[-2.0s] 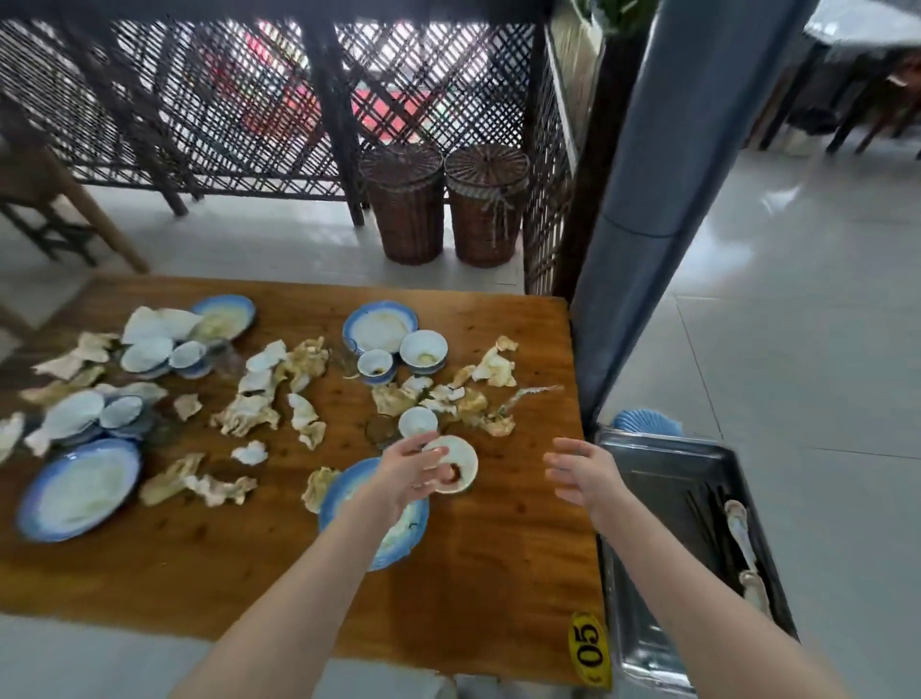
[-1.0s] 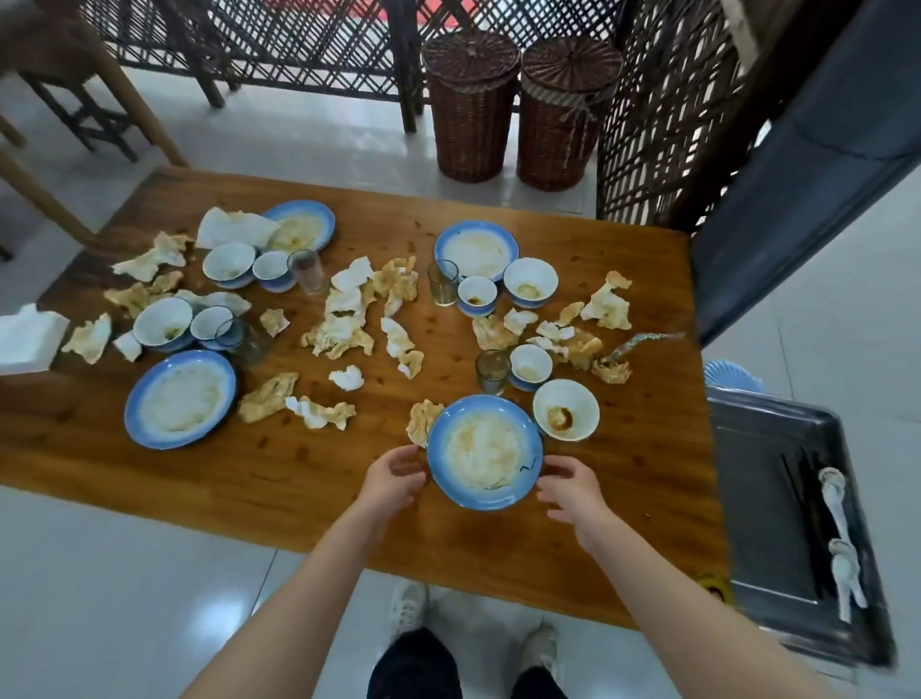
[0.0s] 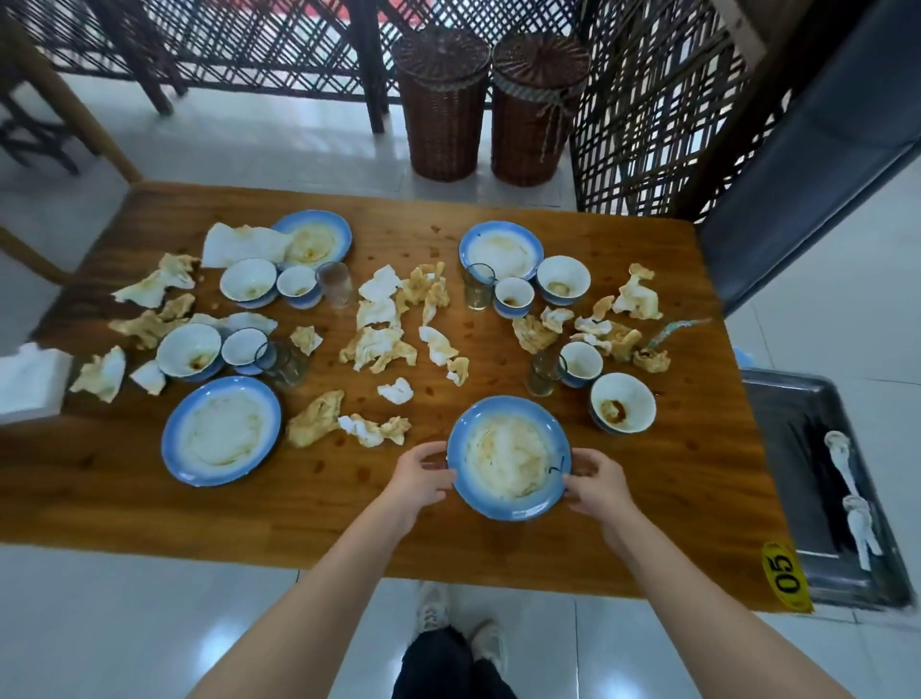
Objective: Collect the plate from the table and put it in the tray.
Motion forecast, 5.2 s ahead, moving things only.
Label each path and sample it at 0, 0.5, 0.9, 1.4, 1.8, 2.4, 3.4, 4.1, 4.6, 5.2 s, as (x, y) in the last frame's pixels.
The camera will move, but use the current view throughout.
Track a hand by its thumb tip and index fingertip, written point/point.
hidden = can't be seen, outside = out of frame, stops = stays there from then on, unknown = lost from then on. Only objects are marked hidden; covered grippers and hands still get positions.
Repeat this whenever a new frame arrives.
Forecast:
blue-rimmed plate: (508, 458) (343, 446) (233, 436) (230, 432) (238, 434) (317, 452) (808, 645) outside (835, 473) (775, 476)
left hand: (461, 473)/(446, 444) (286, 475)/(281, 453) (170, 452)/(171, 433) (165, 440)/(168, 426) (184, 435)/(185, 414) (262, 449)/(274, 417) (751, 606)/(758, 568) (891, 499)/(885, 469) (812, 463)/(793, 438) (763, 478)/(741, 456)
right hand: (553, 476)/(565, 450) (390, 453)/(398, 427) (279, 438)/(291, 423) (273, 431)/(288, 419) (270, 435)/(294, 409) (346, 466)/(372, 433) outside outside (901, 495)/(891, 474) (820, 484)/(810, 470)

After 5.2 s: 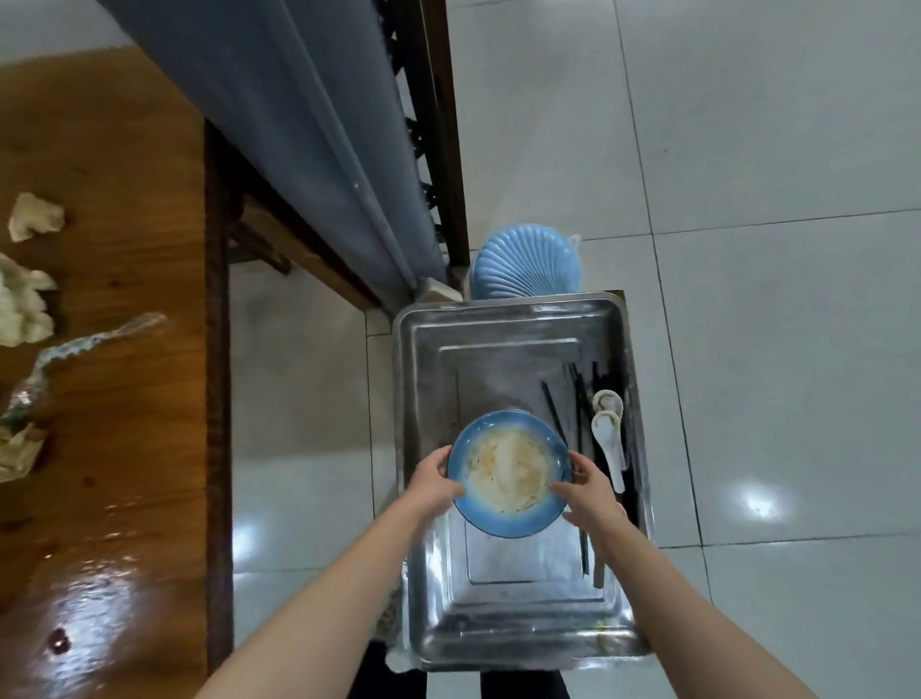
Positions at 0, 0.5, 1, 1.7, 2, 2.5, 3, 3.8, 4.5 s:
left hand: (460, 500)/(457, 453) (476, 522)/(452, 469) (320, 612)/(321, 532) outside outside outside outside outside outside
right hand: (552, 491)/(559, 457) (572, 491)/(587, 462) (524, 564)/(529, 512) outside outside outside outside outside outside

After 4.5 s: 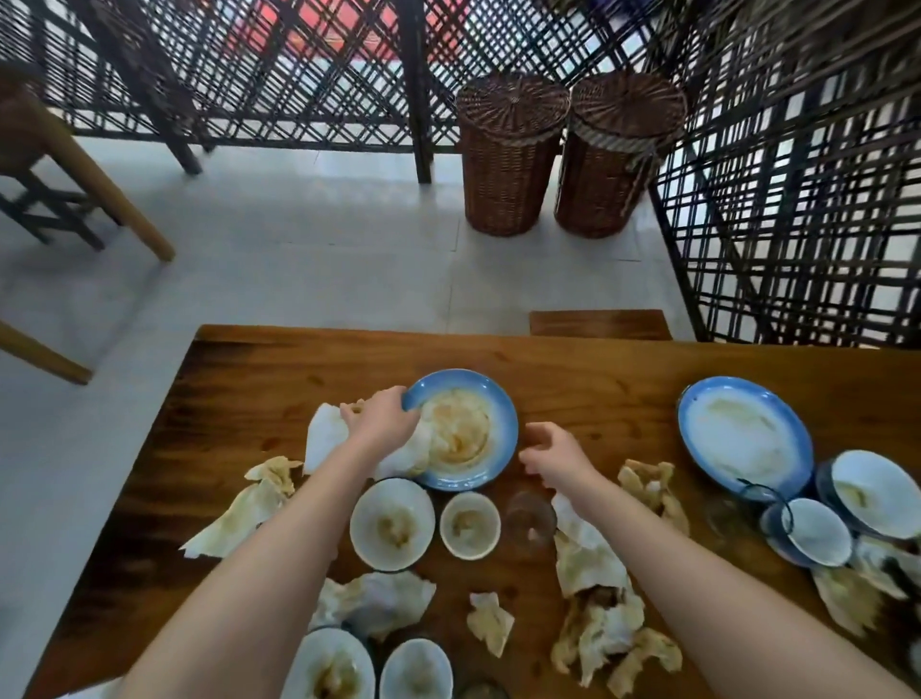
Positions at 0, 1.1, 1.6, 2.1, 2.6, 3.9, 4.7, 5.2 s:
blue-rimmed plate with brown stains: (459, 429) (674, 398) (752, 418) (753, 434) (752, 411) outside outside outside
left hand: (406, 404)/(414, 404) (608, 391)/(617, 379) (695, 421)/(703, 409) (694, 434)/(690, 426) (703, 430)/(673, 389) outside outside outside
right hand: (522, 454)/(526, 428) (737, 408)/(729, 384) (806, 425)/(803, 405) (813, 426)/(799, 414) (797, 423)/(796, 386) outside outside outside

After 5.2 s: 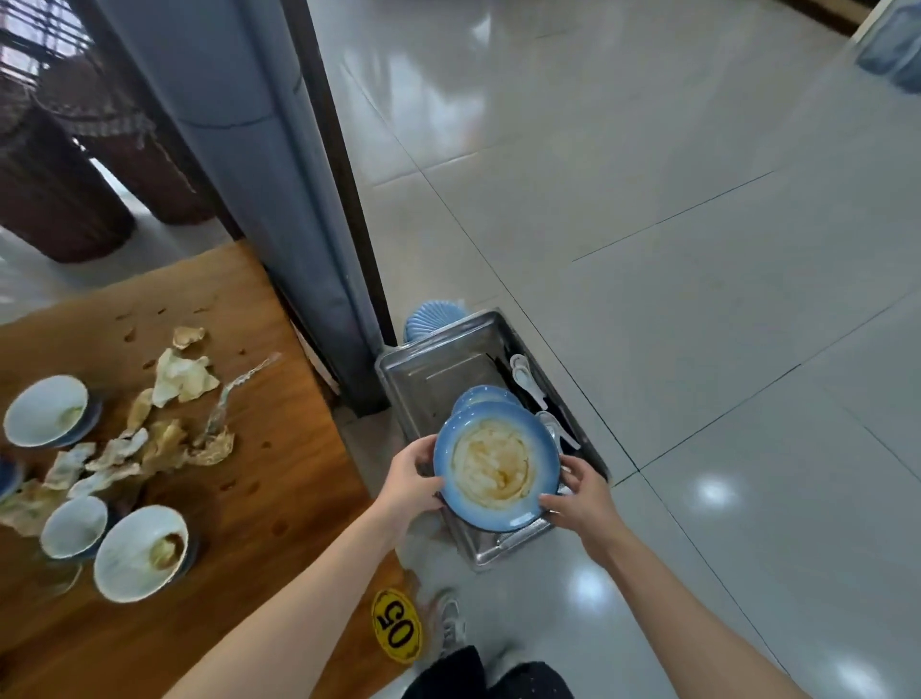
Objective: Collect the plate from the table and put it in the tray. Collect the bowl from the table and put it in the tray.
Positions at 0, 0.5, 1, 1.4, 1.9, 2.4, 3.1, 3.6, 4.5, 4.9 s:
blue-rimmed plate with brown stains: (497, 466) (494, 418) stops
white bowl with dark sauce stain: (142, 553) (142, 553) (142, 553) (142, 553) (142, 553) (142, 553) (142, 553) (147, 551) (13, 404) (35, 405)
left hand: (458, 484)/(447, 440) (464, 442)/(449, 413) (468, 445)/(455, 421) (471, 445)/(455, 424) (467, 432)/(436, 412) (361, 418)/(326, 403) (56, 607)/(34, 576) (125, 609)/(104, 571) outside (0, 443)/(8, 417)
right hand: (539, 504)/(548, 461) (526, 431)/(529, 407) (519, 424)/(521, 409) (518, 420)/(519, 408) (523, 416)/(519, 395) (451, 357)/(440, 332) (196, 518)/(195, 471) (179, 569)/(191, 508) (42, 418)/(57, 378) (67, 416)/(75, 381)

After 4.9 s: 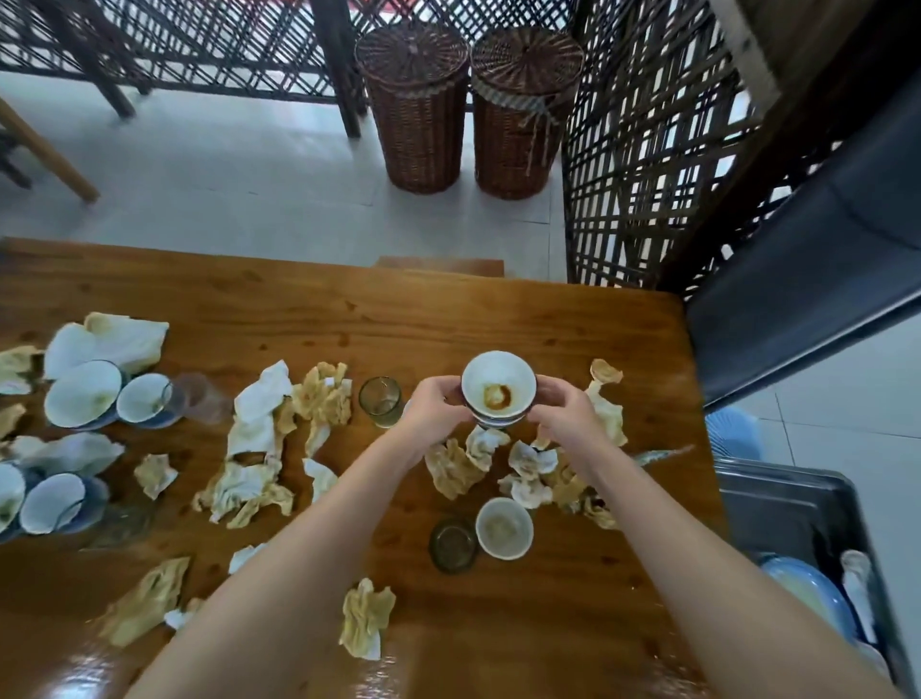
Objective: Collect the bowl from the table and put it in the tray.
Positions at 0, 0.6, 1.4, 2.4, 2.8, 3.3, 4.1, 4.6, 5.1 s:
white bowl with dark sauce stain: (498, 385) (509, 387) (704, 464) (785, 519) (750, 512) (753, 512) (753, 512) (753, 512) hidden
left hand: (472, 409)/(476, 384) (509, 425)/(481, 357) (701, 504)/(678, 440) (797, 542)/(760, 498) (760, 535)/(721, 491) (789, 523)/(747, 472) (629, 537)/(622, 486) (411, 620)/(393, 554) (64, 587)/(66, 523)
right hand: (522, 413)/(528, 378) (520, 432)/(534, 383) (719, 513)/(729, 459) (809, 545)/(796, 515) (767, 532)/(758, 504) (827, 542)/(827, 504) (742, 550)/(758, 496) (565, 588)/(575, 536) (264, 531)/(278, 480)

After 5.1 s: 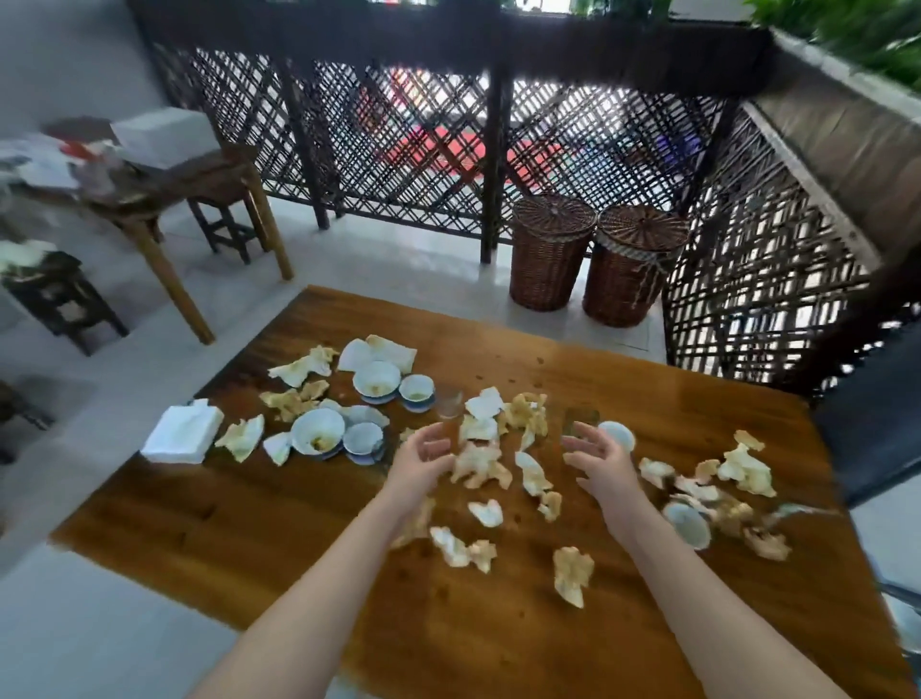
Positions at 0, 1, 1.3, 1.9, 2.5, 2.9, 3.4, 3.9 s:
white bowl with yellow residue: (377, 380) (377, 380) (378, 380) (354, 374) (313, 424) (315, 425) (312, 415) (382, 394)
white bowl with brown residue: (318, 432) (318, 432) (318, 432) (318, 432) (318, 432) (318, 432) (299, 440) (368, 424)
left hand: (454, 455)/(446, 425) (331, 377)/(338, 363) (356, 380)/(363, 370) (335, 376)/(344, 362) (293, 425)/(306, 408) (299, 423)/(307, 414) (297, 408)/(312, 407) (360, 393)/(374, 380)
right hand: (564, 454)/(569, 428) (377, 401)/(393, 389) (375, 402)/(400, 401) (354, 398)/(379, 393) (314, 450)/(340, 440) (314, 460)/(345, 460) (307, 435)/(331, 431) (387, 416)/(409, 403)

